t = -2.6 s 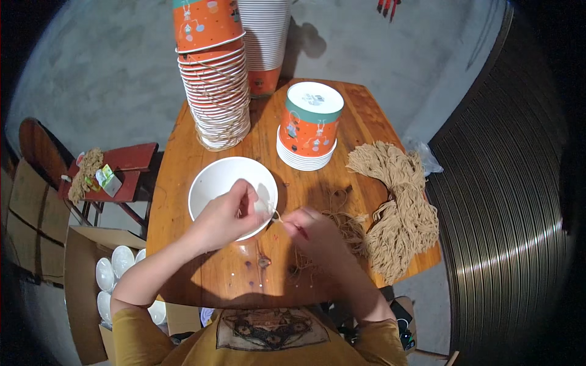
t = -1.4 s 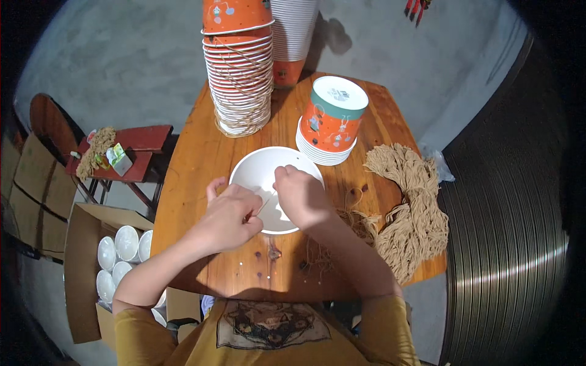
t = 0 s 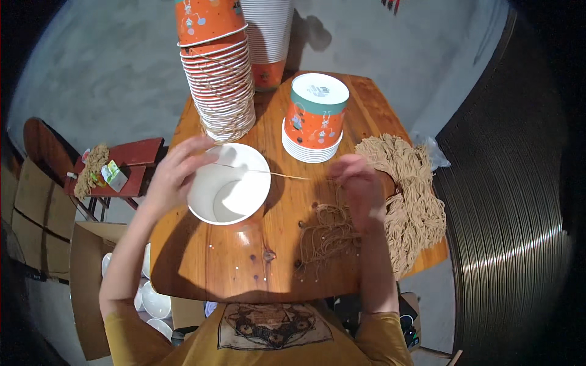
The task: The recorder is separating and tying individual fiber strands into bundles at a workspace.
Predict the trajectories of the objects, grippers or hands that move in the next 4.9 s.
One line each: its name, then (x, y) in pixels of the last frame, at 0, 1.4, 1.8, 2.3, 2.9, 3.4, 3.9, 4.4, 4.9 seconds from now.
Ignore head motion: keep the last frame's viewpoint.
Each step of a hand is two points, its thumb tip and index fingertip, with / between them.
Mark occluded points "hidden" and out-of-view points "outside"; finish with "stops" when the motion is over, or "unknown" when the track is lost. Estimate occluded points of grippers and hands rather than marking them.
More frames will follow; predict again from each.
orange paper bucket: (229, 184) (229, 184) (229, 184) (230, 184) (228, 183) (233, 185) (235, 184) (238, 183) (240, 182)
tan twine strand: (267, 173) (275, 203) (265, 197) (265, 183) (263, 183) (257, 185) (276, 175) (269, 184) (275, 192)
left hand: (202, 174)/(211, 159) (269, 197)/(269, 199) (256, 203)/(252, 203) (241, 205)/(249, 192) (240, 207)/(251, 190) (251, 210)/(258, 200) (254, 200)/(251, 201) (271, 192)/(271, 187) (278, 197)/(280, 199)
right hand: (341, 182)/(340, 175) (280, 204)/(281, 202) (280, 214)/(283, 213) (272, 217)/(277, 214) (264, 212)/(270, 212) (265, 212)/(270, 212) (283, 218)/(290, 215) (285, 200)/(291, 194) (281, 179)/(281, 174)

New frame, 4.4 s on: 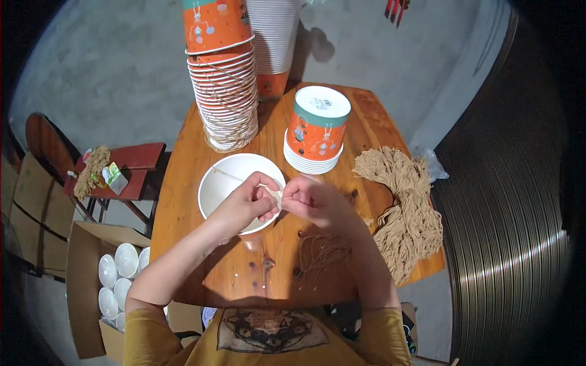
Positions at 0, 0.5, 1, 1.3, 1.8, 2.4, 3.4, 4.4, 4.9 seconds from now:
tan twine strand: (271, 193) (276, 201) (283, 200) (269, 213) (283, 206) (282, 206) (284, 206) (281, 211) (279, 211)
left hand: (273, 201)/(272, 196) (279, 207)/(281, 208) (281, 206)/(285, 206) (280, 206)/(284, 203) (274, 211)/(279, 199) (270, 216)/(274, 206) (273, 214)/(277, 198) stops
right hand: (286, 209)/(292, 203) (282, 189)/(282, 184) (285, 215)/(292, 212) (275, 218)/(282, 214) (286, 213)/(291, 207) (282, 211)/(286, 208) (284, 211)/(289, 209) (289, 214)/(292, 209) (289, 214)/(290, 210)

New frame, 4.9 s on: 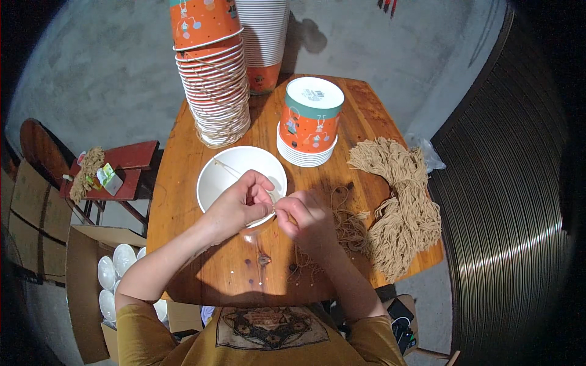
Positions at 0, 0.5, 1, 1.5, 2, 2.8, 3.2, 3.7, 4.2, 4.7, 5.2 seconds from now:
orange paper bucket: (242, 187) (242, 186) (240, 185) (242, 185) (243, 185) (243, 183) (241, 183) (257, 191) (255, 190) (238, 200) (188, 208)
tan twine strand: (273, 207) (271, 202) (274, 206) (275, 207) (278, 210) (273, 205) (286, 191) (264, 174) (270, 174) (259, 169) (251, 199)
left hand: (269, 208)/(270, 191) (268, 209)/(270, 194) (268, 209)/(269, 193) (267, 212)/(269, 201) (266, 209)/(265, 205) (264, 209)/(260, 206) (259, 225)/(253, 213) (243, 225)/(236, 221) (239, 222)/(233, 222) (206, 205)/(208, 196) (167, 145)/(177, 136)
right hand: (283, 209)/(284, 205) (277, 212)/(278, 209) (280, 209)/(283, 205) (282, 210)/(285, 206) (282, 215)/(286, 209) (280, 217)/(284, 212) (295, 212)/(293, 205) (253, 201)/(254, 196) (258, 190)/(265, 189) (273, 177)/(282, 173) (248, 185)/(249, 184)

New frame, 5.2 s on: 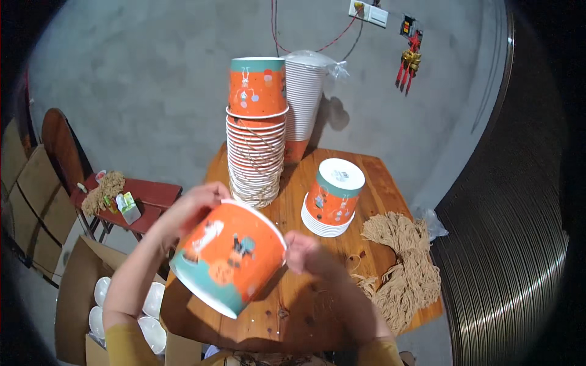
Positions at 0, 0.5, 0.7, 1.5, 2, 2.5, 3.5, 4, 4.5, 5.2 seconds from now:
orange paper bucket: (229, 258) (250, 37) (250, 59) (258, 93) stops
orange paper bucket: (334, 193) (334, 193) (334, 193) (331, 195) (331, 194) (342, 164) (266, 246) (272, 247) stops
tan twine strand: hidden hidden hidden hidden hidden hidden (350, 266) (377, 241) (330, 270) (295, 296)
left hand: (218, 201)/(227, 195) (176, 205)/(181, 203) (181, 256)/(182, 252) (177, 269)/(174, 260) (177, 268)/(175, 259) (177, 267)/(174, 258) (276, 282)/(283, 270) (305, 264)/(311, 245) (331, 277)/(331, 273) (286, 303)/(287, 295)
right hand: (285, 248)/(283, 246) (287, 51)/(289, 58) (285, 70)/(286, 76) (330, 187)/(339, 163) (330, 184)/(333, 166) (347, 156)/(352, 138) (354, 256)/(358, 258) (381, 205)/(376, 200) (346, 242)/(343, 234) (302, 296)/(298, 296)

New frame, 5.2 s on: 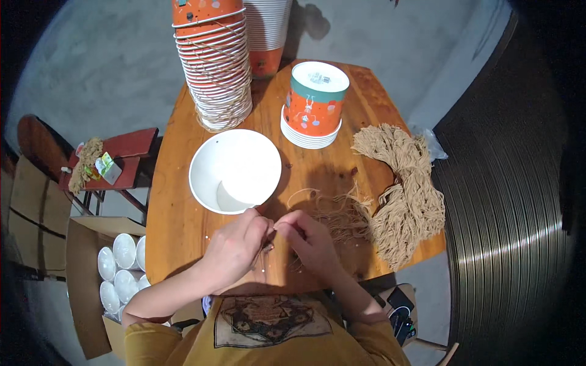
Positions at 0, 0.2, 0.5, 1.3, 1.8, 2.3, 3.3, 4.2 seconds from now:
tan twine strand: (274, 229) (265, 228) (270, 209) (260, 197) (258, 199) (260, 197) (261, 193) (268, 191)
left hand: (264, 237)/(263, 228) (258, 234)/(255, 226) (244, 214)/(245, 201) (237, 202)/(250, 182) (238, 200)/(252, 180) (240, 202)/(255, 181) (252, 170)/(253, 173) (270, 188)/(273, 187)
right hand: (283, 228)/(278, 227) (274, 229)/(273, 227) (273, 215)/(279, 212) (262, 200)/(267, 197) (259, 203)/(266, 201) (261, 201)/(267, 202) (273, 206)/(277, 206) (268, 177)/(266, 177)

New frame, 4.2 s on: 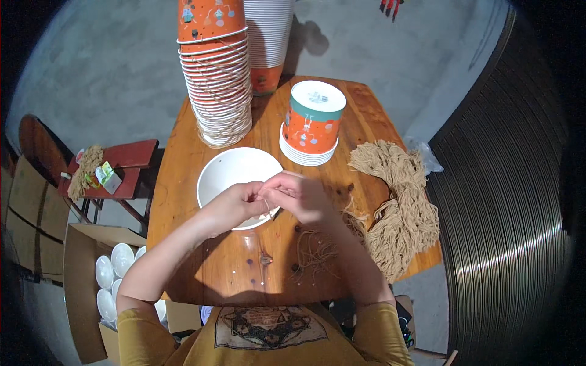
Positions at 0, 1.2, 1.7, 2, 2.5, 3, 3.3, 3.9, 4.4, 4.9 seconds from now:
orange paper bucket: (240, 186) (240, 186) (241, 186) (247, 186) (250, 185) stops
tan twine strand: (268, 207) (282, 199) (282, 206) (282, 197) (280, 206) (287, 210) (287, 203) (290, 208) (285, 213) (284, 211)
left hand: (271, 204)/(273, 203) (268, 203)/(273, 198) (272, 206)/(276, 201) (278, 212)/(279, 206) (278, 207)/(280, 211) (279, 205)/(284, 202) (274, 209)/(282, 195) (272, 211)/(279, 201) (273, 207)/(272, 206) (273, 209)/(274, 199)
right hand: (268, 194)/(267, 194) (285, 204)/(281, 208) (278, 208)/(278, 207) (279, 200)/(283, 200) (283, 200)/(290, 205) (279, 214)/(279, 214) (286, 207)/(289, 207) (283, 211)/(287, 209) (281, 214)/(285, 211) (286, 213)/(287, 213)

